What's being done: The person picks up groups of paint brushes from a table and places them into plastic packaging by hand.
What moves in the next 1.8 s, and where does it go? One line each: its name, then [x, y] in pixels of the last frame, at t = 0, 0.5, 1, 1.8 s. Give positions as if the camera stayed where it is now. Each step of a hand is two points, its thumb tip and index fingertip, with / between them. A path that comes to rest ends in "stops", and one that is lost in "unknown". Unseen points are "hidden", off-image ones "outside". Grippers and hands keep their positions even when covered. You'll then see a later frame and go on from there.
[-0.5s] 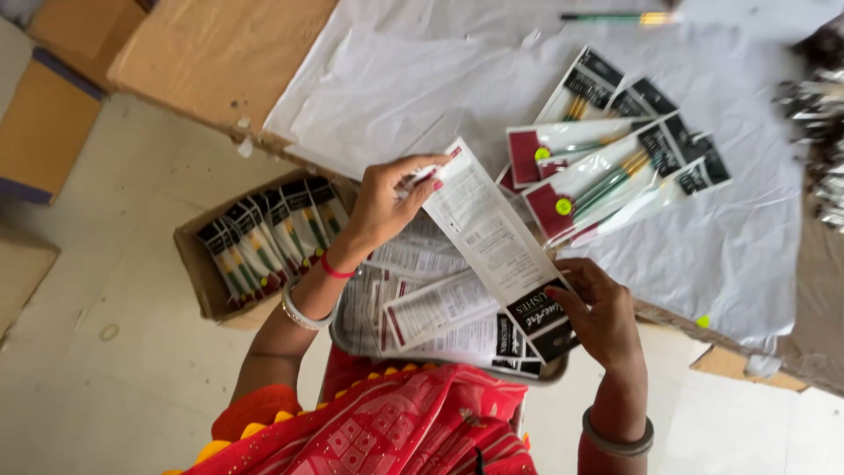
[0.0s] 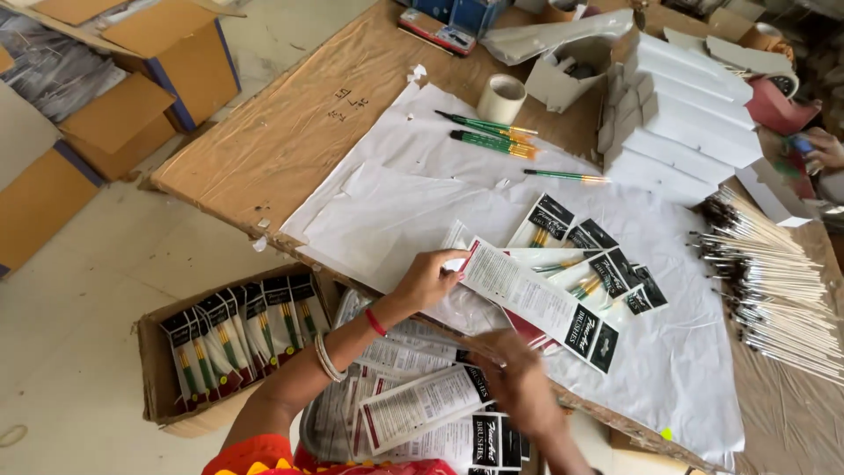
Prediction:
empty plastic brush package with printed card: [534, 298] [531, 291] [541, 313] [527, 409]
left hand: [461, 271]/[470, 251] [455, 272]/[461, 254] [469, 292]/[479, 288] [533, 343]/[554, 322]
right hand: [477, 361]/[476, 345] [416, 464]/[414, 454] [499, 376]/[511, 362] [530, 403]/[567, 370]

